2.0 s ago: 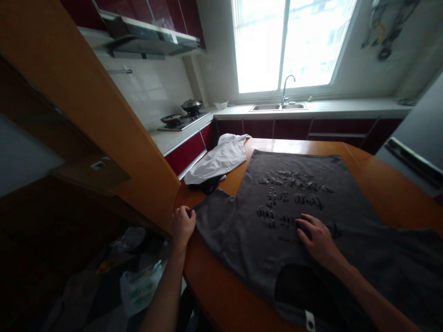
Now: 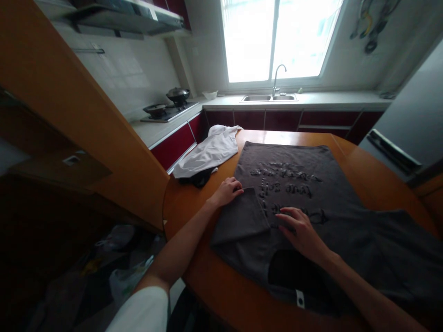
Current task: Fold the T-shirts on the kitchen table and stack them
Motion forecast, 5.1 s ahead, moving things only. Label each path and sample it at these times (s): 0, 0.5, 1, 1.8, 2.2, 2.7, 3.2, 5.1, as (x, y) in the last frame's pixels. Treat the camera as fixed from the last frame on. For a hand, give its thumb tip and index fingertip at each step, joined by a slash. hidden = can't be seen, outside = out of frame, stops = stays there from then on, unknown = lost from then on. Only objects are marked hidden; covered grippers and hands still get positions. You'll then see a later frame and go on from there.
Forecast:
dark gray T-shirt: (293, 207) (295, 203) (294, 203) (293, 205) (293, 205) (295, 204) (293, 207) (276, 199)
left hand: (243, 191)/(242, 189) (249, 196)/(258, 192) (251, 196)/(257, 188) (243, 218)/(246, 204) (244, 203)/(243, 189) (244, 222)/(249, 206) (253, 194)/(258, 186) (260, 201)/(258, 184)
right hand: (283, 224)/(276, 216) (267, 225)/(260, 225) (266, 230)/(258, 228) (268, 230)/(256, 223) (268, 229)/(256, 223) (267, 230)/(256, 223) (263, 231)/(256, 223) outside

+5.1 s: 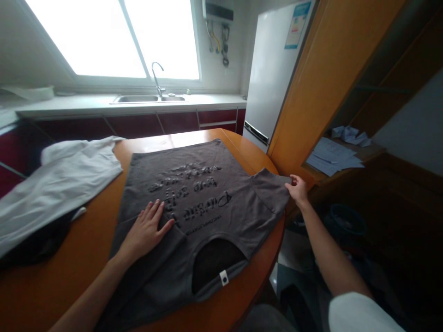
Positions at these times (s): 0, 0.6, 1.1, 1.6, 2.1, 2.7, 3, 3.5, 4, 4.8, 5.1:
left hand: (171, 221)/(163, 204) (171, 221)/(167, 205) (184, 222)/(188, 206) (228, 214)/(236, 211) (232, 208)/(236, 206) (223, 203)/(228, 203) (224, 181)/(225, 180) (226, 181)/(227, 176) (240, 194)/(239, 181) (239, 196)/(240, 184) (239, 197)/(240, 184)
right hand: (286, 181)/(289, 176) (243, 207)/(236, 202) (284, 192)/(280, 190) (274, 216)/(273, 204) (277, 218)/(269, 202) (263, 191)/(255, 182) (245, 186)/(242, 175) unknown

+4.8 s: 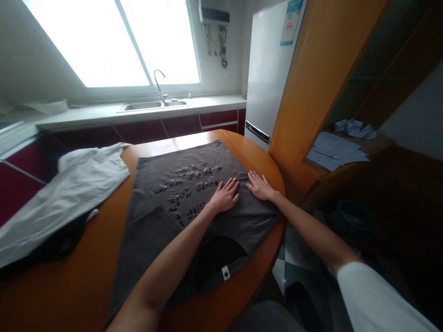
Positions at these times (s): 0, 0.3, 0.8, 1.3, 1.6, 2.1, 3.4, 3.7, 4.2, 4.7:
left hand: (239, 195)/(240, 183) (239, 195)/(240, 183) (237, 187)/(237, 178) (177, 218)/(181, 205) (176, 258)/(181, 237) (177, 260)/(183, 238) (164, 230)/(165, 214) (170, 229)/(164, 213) (168, 256)/(173, 236) (131, 330)/(175, 289)
right hand: (248, 184)/(248, 173) (252, 191)/(251, 179) (256, 193)/(253, 180) (230, 200)/(224, 190) (232, 185)/(228, 181) unknown

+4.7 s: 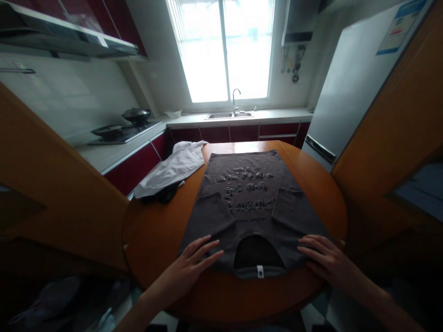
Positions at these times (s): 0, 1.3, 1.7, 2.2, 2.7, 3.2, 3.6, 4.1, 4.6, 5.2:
dark gray T-shirt: (249, 202) (245, 216) (245, 196) (245, 192) (245, 190) stops
left hand: (192, 264)/(222, 254) (164, 255)/(170, 257) (185, 199)/(186, 197) (193, 188)/(193, 186) (199, 183)/(199, 183) (232, 182)/(235, 177) (244, 193)/(242, 182) (245, 192)/(245, 182) (246, 193)/(247, 182) unknown
right hand: (310, 259)/(296, 250) (335, 253)/(329, 259) (305, 190)/(303, 192) (293, 181)/(293, 184) (288, 179)/(289, 183) (263, 179)/(262, 174) (249, 191)/(251, 181) (255, 185)/(260, 177) (259, 187)/(265, 179) (254, 184)/(257, 175)

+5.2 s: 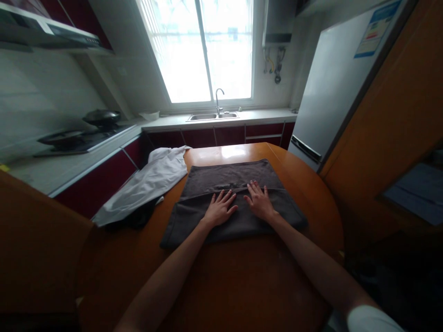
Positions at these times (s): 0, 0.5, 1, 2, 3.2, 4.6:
dark gray T-shirt: (234, 199) (235, 199) (236, 198) (236, 201) (234, 203) (235, 262)
right hand: (245, 196)/(248, 185) (241, 201)/(244, 191) (262, 194)/(267, 185) (280, 201)/(283, 191) (298, 229)/(289, 216) (360, 253)/(346, 245)

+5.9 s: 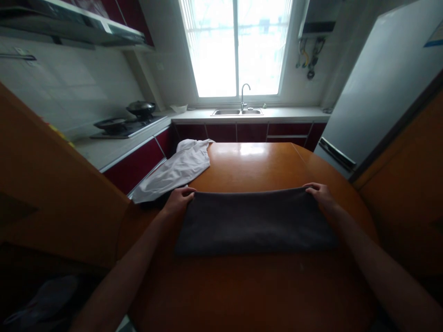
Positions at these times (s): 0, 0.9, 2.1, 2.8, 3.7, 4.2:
dark gray T-shirt: (253, 221) (253, 218) (261, 219) (257, 221) (248, 220) (250, 219)
left hand: (197, 194)/(198, 191) (255, 206)/(254, 195) (253, 205)/(250, 192) (220, 197)/(216, 187) (200, 214)/(193, 214) (203, 199)/(202, 196)
right hand: (305, 189)/(301, 187) (257, 205)/(257, 193) (290, 193)/(295, 187) (268, 199)/(273, 188) (268, 195)/(266, 190) (249, 207)/(244, 208)

